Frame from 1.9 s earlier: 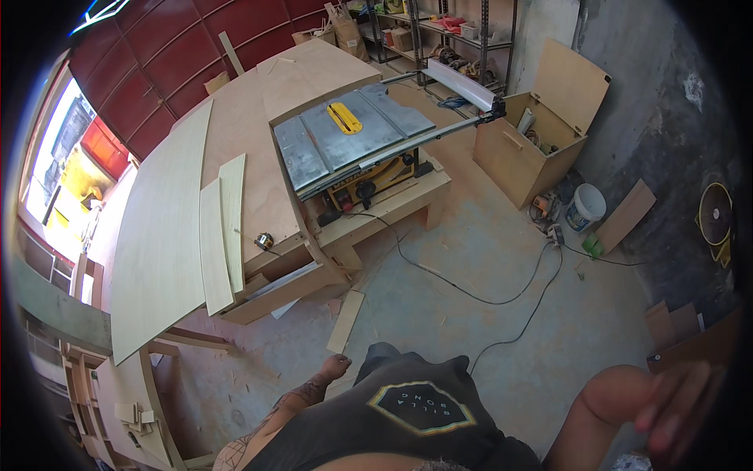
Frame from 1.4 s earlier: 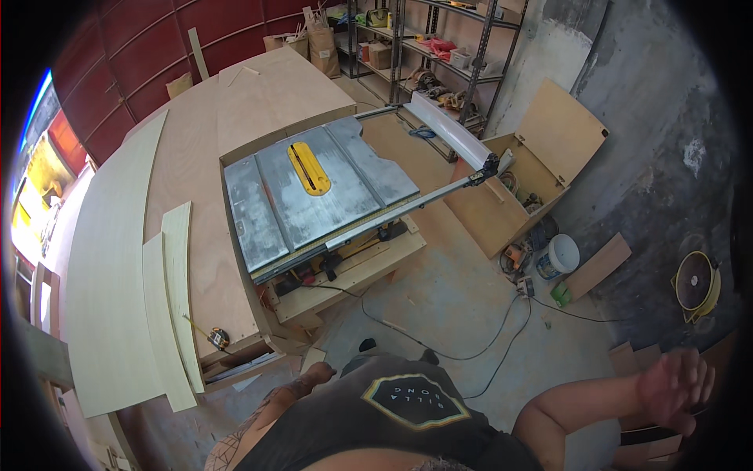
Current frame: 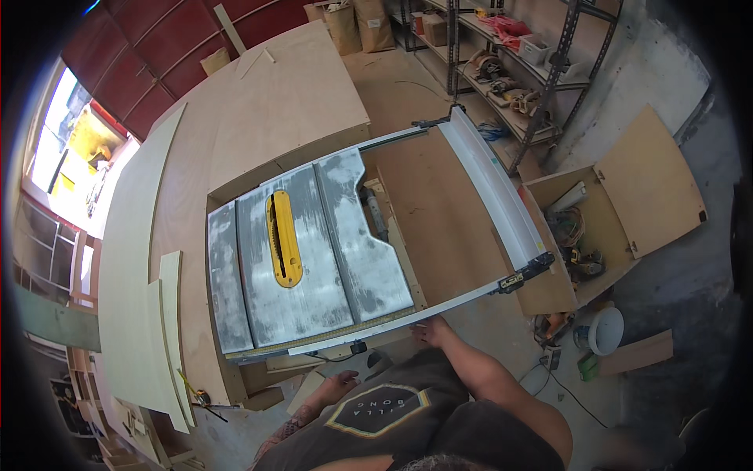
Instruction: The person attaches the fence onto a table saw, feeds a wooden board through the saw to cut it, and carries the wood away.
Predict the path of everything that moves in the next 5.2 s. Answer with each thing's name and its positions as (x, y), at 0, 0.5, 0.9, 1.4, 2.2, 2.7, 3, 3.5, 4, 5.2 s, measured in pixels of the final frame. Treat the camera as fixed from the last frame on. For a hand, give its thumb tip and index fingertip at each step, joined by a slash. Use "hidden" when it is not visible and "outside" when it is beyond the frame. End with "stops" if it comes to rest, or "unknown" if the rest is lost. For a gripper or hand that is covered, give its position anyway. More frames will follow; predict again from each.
silver table saw fence: (494, 188) (494, 188) (494, 188) (512, 196) (514, 183) (444, 200) (423, 199) (290, 248) (267, 254) (347, 240)
left hand: (358, 382)/(356, 375) (371, 376)/(377, 366) (466, 294)/(469, 282) (519, 237)/(518, 245) (536, 233)/(514, 213) (452, 236)/(459, 235) (428, 238)/(438, 236) (301, 282)/(312, 280) (284, 287)/(293, 287) (357, 289)/(340, 278)
right hand: (425, 310)/(416, 315) (422, 308)/(416, 309) (513, 301)/(525, 290) (506, 304)/(512, 311) (540, 298)/(539, 291) (494, 297)/(487, 264) (471, 309)/(465, 267) (326, 371)/(315, 322) (295, 358)/(287, 316) (378, 299)/(382, 271)

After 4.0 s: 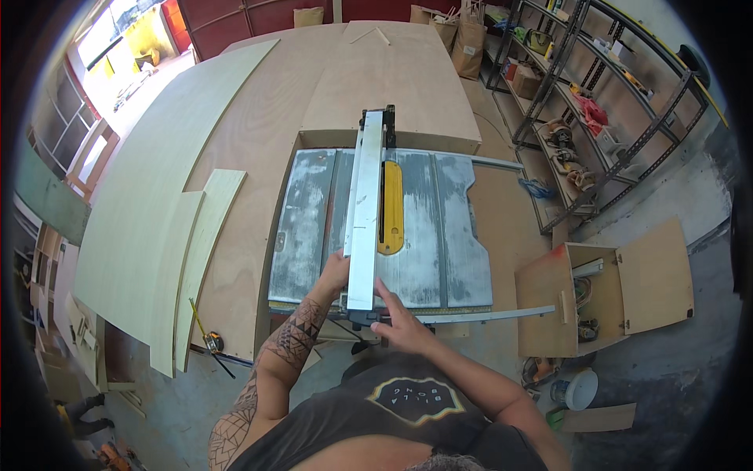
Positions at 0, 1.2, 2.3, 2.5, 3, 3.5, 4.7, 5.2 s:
silver table saw fence: (367, 212) (431, 226) (449, 221) (435, 222) stops
left hand: (360, 252)/(365, 255) (436, 273)/(419, 259) (275, 310)/(242, 298) (222, 343)/(194, 343) (221, 327)/(197, 315) (334, 303)/(309, 289) (357, 330)/(362, 320) (382, 349)/(381, 342)
right hand: (375, 326)/(380, 280) (445, 288)/(456, 263) (467, 283)/(471, 265) (465, 279)/(472, 267) (483, 311)/(494, 306) (498, 274)/(499, 267) (481, 263)/(488, 251) (478, 268)/(487, 254)

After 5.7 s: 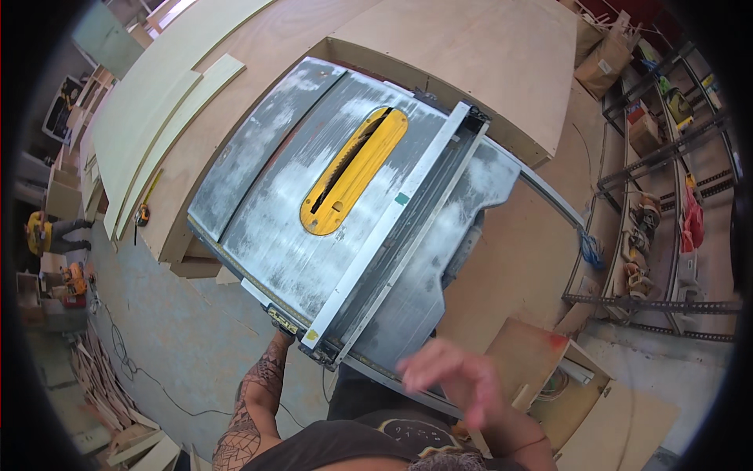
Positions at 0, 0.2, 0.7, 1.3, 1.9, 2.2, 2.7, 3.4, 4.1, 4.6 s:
left hand: (290, 328)/(290, 319) (279, 311)/(276, 300) (275, 190)/(263, 163) (278, 164)/(252, 149) (279, 164)/(254, 149) (278, 164)/(253, 148) (275, 166)/(250, 150) (280, 157)/(255, 141) (200, 224)/(200, 215) (315, 290)/(306, 280)
right hand: (457, 413)/(425, 382) outside (650, 380)/(595, 391) (446, 233)/(425, 226) (443, 212)/(416, 205) (434, 199)/(405, 192) (431, 195)/(401, 189) (435, 216)/(409, 213) (490, 275)/(464, 278) (475, 354)/(466, 353)

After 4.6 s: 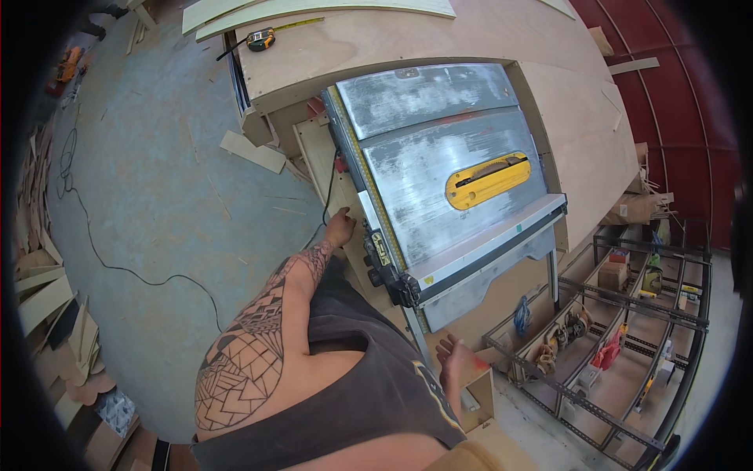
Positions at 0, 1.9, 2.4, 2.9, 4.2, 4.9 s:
long pale wooden board: (247, 4) (247, 4) (247, 4) outside (318, 137) (342, 232)
left hand: (354, 220)/(347, 206) (272, 170)/(271, 166) (230, 63)/(233, 54) (215, 12)/(205, 1) (192, 194)/(199, 204) (219, 255)/(216, 260)
right hand: (463, 339)/(447, 335) (412, 310)/(414, 299) (383, 296)/(377, 290) (320, 270)/(323, 273) (352, 253)/(356, 245) (358, 268)/(364, 257)

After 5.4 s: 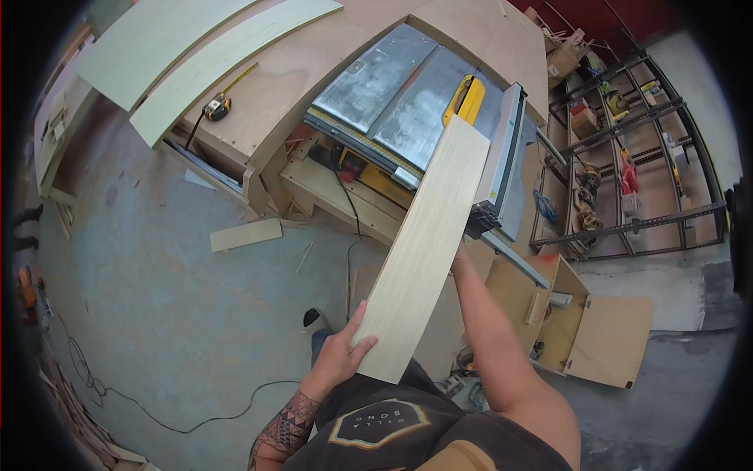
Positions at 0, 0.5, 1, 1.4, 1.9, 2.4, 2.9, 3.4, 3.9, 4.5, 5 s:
long pale wooden board: (426, 245) (415, 253) (415, 266) (421, 265) (421, 262) (424, 258) stops
left hand: (374, 341)/(361, 304) (376, 334)/(365, 295) (374, 338)/(372, 297) stops
right hand: (441, 221)/(427, 223) (443, 211)/(431, 214) (451, 219)/(441, 222) (456, 220)/(444, 222) (457, 221)/(446, 223) (456, 219)/(451, 226) (453, 219)/(456, 224) (454, 216)/(459, 222) (453, 216)/(457, 223) stops

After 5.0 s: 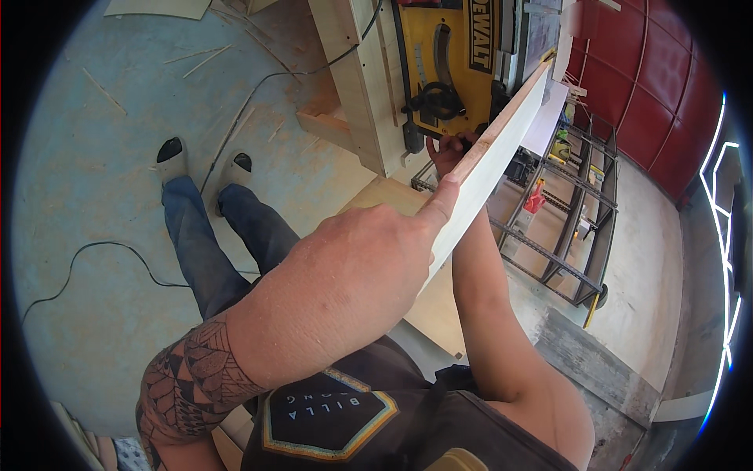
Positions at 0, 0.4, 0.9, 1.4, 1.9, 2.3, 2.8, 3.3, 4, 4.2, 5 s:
long pale wooden board: (489, 165) (459, 163) (378, 108) outside (557, 134) (490, 156) (430, 112) (394, 128) (445, 125) (442, 123) (462, 129)
left hand: (420, 255)/(438, 183) (324, 268)/(313, 192) (179, 241)/(162, 286) outside/(235, 34) (507, 93)/(470, 91) outside outside (433, 55)/(414, 45) (491, 74)/(493, 54) (493, 73)/(493, 54) (499, 82)/(493, 64)
right hand: (473, 138)/(469, 139) (458, 158)/(450, 147) (438, 155)/(432, 147) (435, 144)/(430, 127) (488, 170)/(454, 141) (432, 265)/(394, 262) (382, 281)/(349, 300) (332, 277)/(295, 282) (317, 282)/(300, 266) (316, 268)/(293, 259) (355, 270)/(326, 265)

